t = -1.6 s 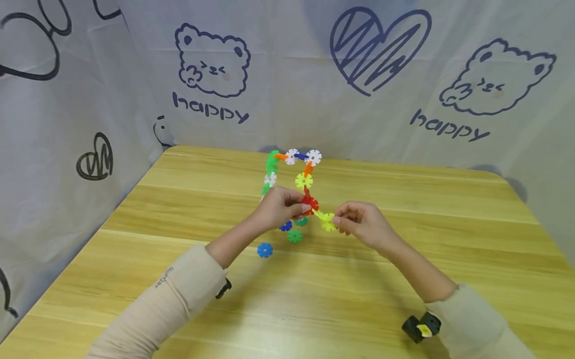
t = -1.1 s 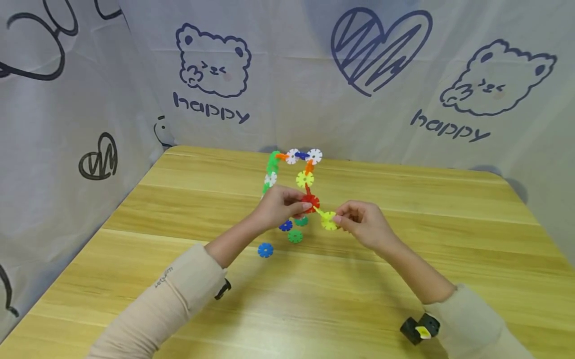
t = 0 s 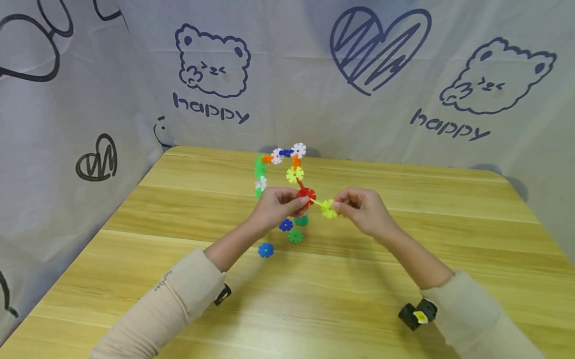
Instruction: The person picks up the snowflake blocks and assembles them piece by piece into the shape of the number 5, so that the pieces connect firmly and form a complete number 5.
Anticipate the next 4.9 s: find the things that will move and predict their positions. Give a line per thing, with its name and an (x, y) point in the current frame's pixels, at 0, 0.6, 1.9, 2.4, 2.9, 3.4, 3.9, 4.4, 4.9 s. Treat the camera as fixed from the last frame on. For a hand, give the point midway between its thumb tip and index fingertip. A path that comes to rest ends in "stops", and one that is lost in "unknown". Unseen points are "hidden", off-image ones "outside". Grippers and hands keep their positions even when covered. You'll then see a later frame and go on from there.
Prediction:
multicolored snowflake block assembly: (295, 175) (277, 168) (265, 161) (264, 161) (266, 161) (266, 162) (267, 164) stops
yellow snowflake block: (330, 209) (319, 195) (305, 186) (303, 185) (304, 186) (304, 186) (305, 190) (304, 193) (305, 195)
light green snowflake block: (296, 236) (296, 236) (296, 236) (296, 236) (299, 235) (305, 234) (312, 228) (320, 217) (326, 204)
left hand: (305, 200) (292, 191) (280, 183) (279, 182) (280, 183) (281, 183) (281, 185) stops
right hand: (329, 204) (329, 195) (298, 230) (295, 232) (296, 233) (304, 229) (312, 225) (319, 214) (325, 201)

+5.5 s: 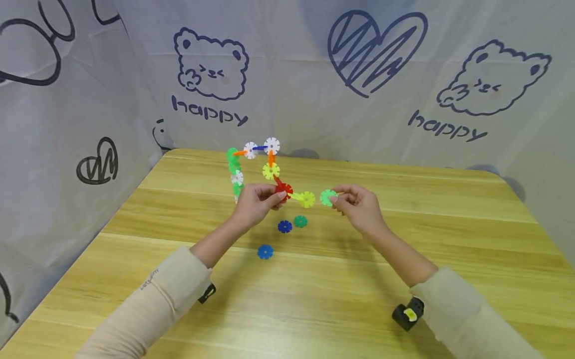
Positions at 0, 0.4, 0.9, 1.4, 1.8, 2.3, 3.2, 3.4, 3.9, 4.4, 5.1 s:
multicolored snowflake block assembly: (271, 172) (273, 172) (277, 174) (283, 175) (285, 179) (289, 179) (293, 178) (289, 177) (292, 177) stops
yellow snowflake block: (306, 199) (309, 201) (311, 206) (312, 212) (312, 217) (310, 221) (309, 220) (310, 217) (308, 219) (310, 216) (312, 215)
light green snowflake block: (328, 198) (325, 200) (325, 205) (326, 211) (326, 217) (324, 222) (322, 223) (323, 220) (322, 222) (324, 219) (326, 217)
left hand: (284, 195) (285, 197) (287, 199) (290, 202) (291, 205) (292, 205) stops
right hand: (328, 195) (324, 196) (324, 200) (324, 206) (324, 212) (323, 216) (322, 219) (323, 217) (322, 217) (323, 215) (324, 212)

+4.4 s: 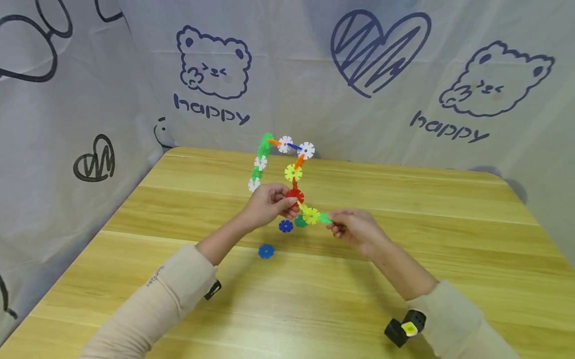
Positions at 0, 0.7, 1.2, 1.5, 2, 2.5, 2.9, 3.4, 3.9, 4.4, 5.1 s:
left hand: (295, 201) (295, 200) (295, 201) (295, 200) (296, 204) (298, 205) (301, 200) (302, 203) (303, 203) (306, 207) (310, 212)

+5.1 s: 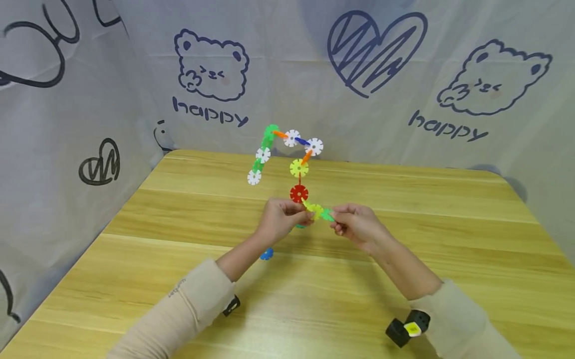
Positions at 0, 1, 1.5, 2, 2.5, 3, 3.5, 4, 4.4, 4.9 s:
multicolored snowflake block assembly: (299, 169) (298, 168) (286, 167) (267, 163) (264, 160) (264, 156) stops
yellow snowflake block: (315, 211) (314, 212) (307, 207) (290, 201) (284, 197) (284, 194) stops
light green snowflake block: (327, 215) (325, 216) (318, 212) (303, 204) (297, 202) (297, 199) stops
dark green snowflake block: (300, 226) (300, 226) (300, 226) (300, 226) (300, 226) (300, 226) (301, 221) (302, 222) (310, 220) (315, 223)
left hand: (309, 213) (307, 214) (303, 212) (288, 208) (281, 203) stops
right hand: (326, 212) (322, 213) (317, 208) (321, 194) (308, 204) (300, 213) (299, 218) (301, 219) (306, 218) (314, 220)

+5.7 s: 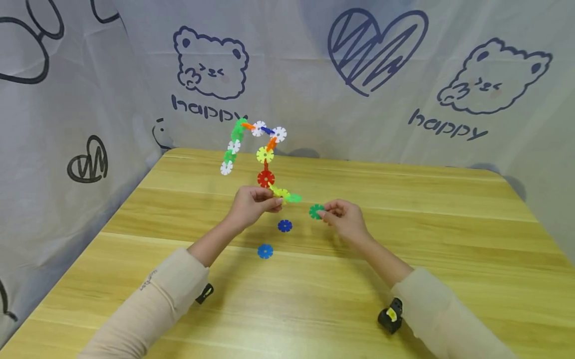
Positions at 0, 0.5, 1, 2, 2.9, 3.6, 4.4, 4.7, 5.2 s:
multicolored snowflake block assembly: (265, 156) (269, 155) (273, 158) (277, 161) (267, 153) (257, 153) (254, 152) (255, 152) (259, 152)
yellow snowflake block: (283, 193) (286, 194) (288, 198) (292, 203) (284, 193) (272, 192) stops
light green snowflake block: (295, 198) (297, 199) (300, 203) (303, 208) (294, 198) (283, 197) stops
dark green snowflake block: (316, 211) (316, 210) (318, 206) (316, 210) (307, 199) (296, 198) stops
left hand: (280, 201) (282, 201) (285, 205) (289, 209) (281, 201) (271, 200) stops
right hand: (317, 211) (317, 210) (318, 206) (316, 209) (314, 203) (289, 228) (265, 244) stops

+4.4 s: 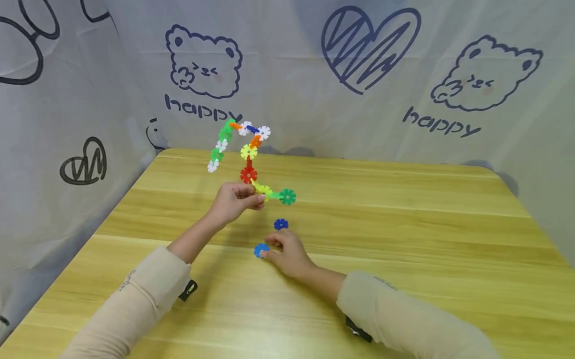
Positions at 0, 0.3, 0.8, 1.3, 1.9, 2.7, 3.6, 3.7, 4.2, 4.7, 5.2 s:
multicolored snowflake block assembly: (249, 152) (250, 152) (254, 152) (257, 150) (259, 150) (261, 152) (260, 154) (260, 155) (264, 156) (268, 156) (273, 157)
yellow snowflake block: (265, 190) (266, 192) (268, 192) (272, 190) (273, 190) (275, 193) (275, 195) (275, 196) (278, 199) (280, 200) (283, 201)
light green snowflake block: (275, 195) (276, 197) (278, 197) (282, 195) (284, 196) (285, 198) (285, 201) (285, 201) (288, 204) (290, 205) (293, 207)
dark green snowflake block: (287, 197) (288, 198) (290, 199) (295, 197) (296, 198) (297, 199) (297, 202) (298, 203) (300, 206) (302, 206) (305, 210)
light blue snowflake block: (261, 250) (261, 250) (263, 251) (266, 250) (273, 249) (290, 242) (315, 215) (318, 209) (320, 201) (318, 202) (316, 205)
left hand: (263, 198) (264, 199) (266, 199) (270, 197) (270, 197) (272, 199) (271, 202) (272, 202) (274, 205) (276, 206) (279, 206)
right hand: (262, 244) (261, 245) (262, 246) (265, 246) (270, 245) (291, 237) (315, 212) (318, 207) (320, 197) (318, 197) (317, 201)

